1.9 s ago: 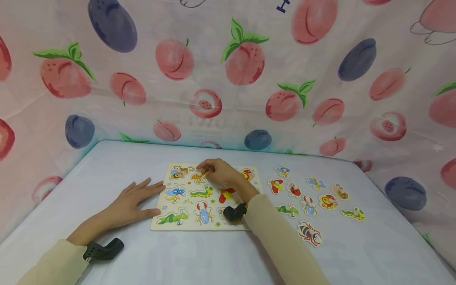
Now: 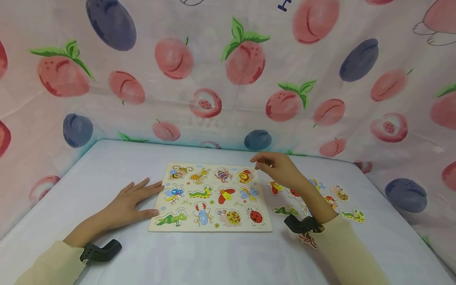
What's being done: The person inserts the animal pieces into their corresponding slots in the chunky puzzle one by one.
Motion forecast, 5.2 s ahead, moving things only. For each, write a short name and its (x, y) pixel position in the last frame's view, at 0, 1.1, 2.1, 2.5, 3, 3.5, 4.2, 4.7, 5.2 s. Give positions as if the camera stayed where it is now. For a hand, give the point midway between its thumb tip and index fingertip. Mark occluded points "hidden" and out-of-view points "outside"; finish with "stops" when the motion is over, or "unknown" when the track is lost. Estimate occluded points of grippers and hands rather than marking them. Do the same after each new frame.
purple striped spider puzzle piece: (308, 238) (308, 238) (308, 238) (309, 236) (310, 235) (309, 236) (309, 235) (307, 232) (294, 218)
right hand: (254, 164) (289, 196) (308, 226) (311, 231) (311, 233) (311, 233) (310, 232) (308, 228) (296, 215)

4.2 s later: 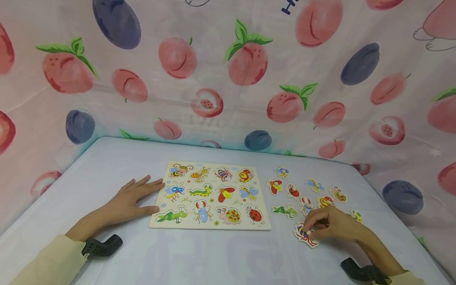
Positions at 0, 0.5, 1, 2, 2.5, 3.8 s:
purple striped spider puzzle piece: (306, 235) (304, 232) (292, 218) (271, 199) (258, 189) (227, 175)
right hand: (307, 232) (305, 228) (294, 216) (272, 197) (261, 188) (231, 173)

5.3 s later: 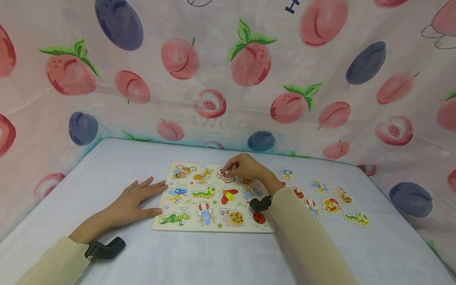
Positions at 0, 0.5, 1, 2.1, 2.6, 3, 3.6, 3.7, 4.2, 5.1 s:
right hand: (226, 174) (226, 175) (226, 174) (226, 174) (226, 175) (226, 174) (227, 174) (227, 174) (226, 174) (240, 168)

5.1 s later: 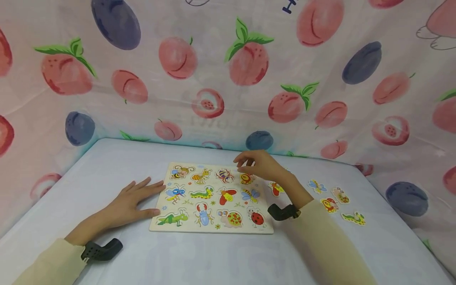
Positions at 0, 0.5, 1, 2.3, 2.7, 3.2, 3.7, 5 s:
right hand: (238, 167) (260, 167) (281, 170) (331, 204) (333, 206) (329, 203) (328, 202) (328, 199)

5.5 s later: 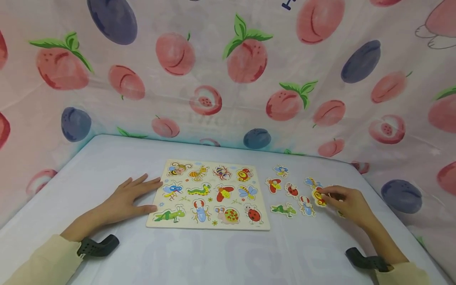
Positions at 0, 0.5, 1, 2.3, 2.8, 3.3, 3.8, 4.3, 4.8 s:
red and yellow butterfly puzzle piece: (320, 196) (307, 187) (295, 181) (264, 172) (254, 171) (246, 173) stops
right hand: (321, 195) (309, 186) (296, 180) (264, 170) (255, 169) (248, 170) (246, 171) stops

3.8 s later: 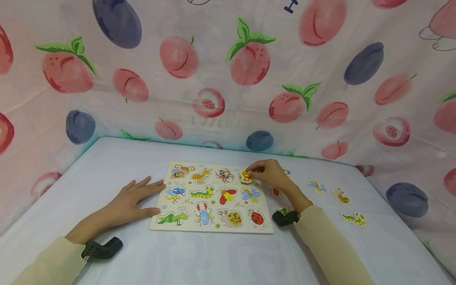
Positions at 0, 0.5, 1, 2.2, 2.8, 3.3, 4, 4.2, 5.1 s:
right hand: (249, 173) (248, 174) (247, 175) (247, 175) (246, 177) (251, 174) (269, 170) (277, 169) (294, 169)

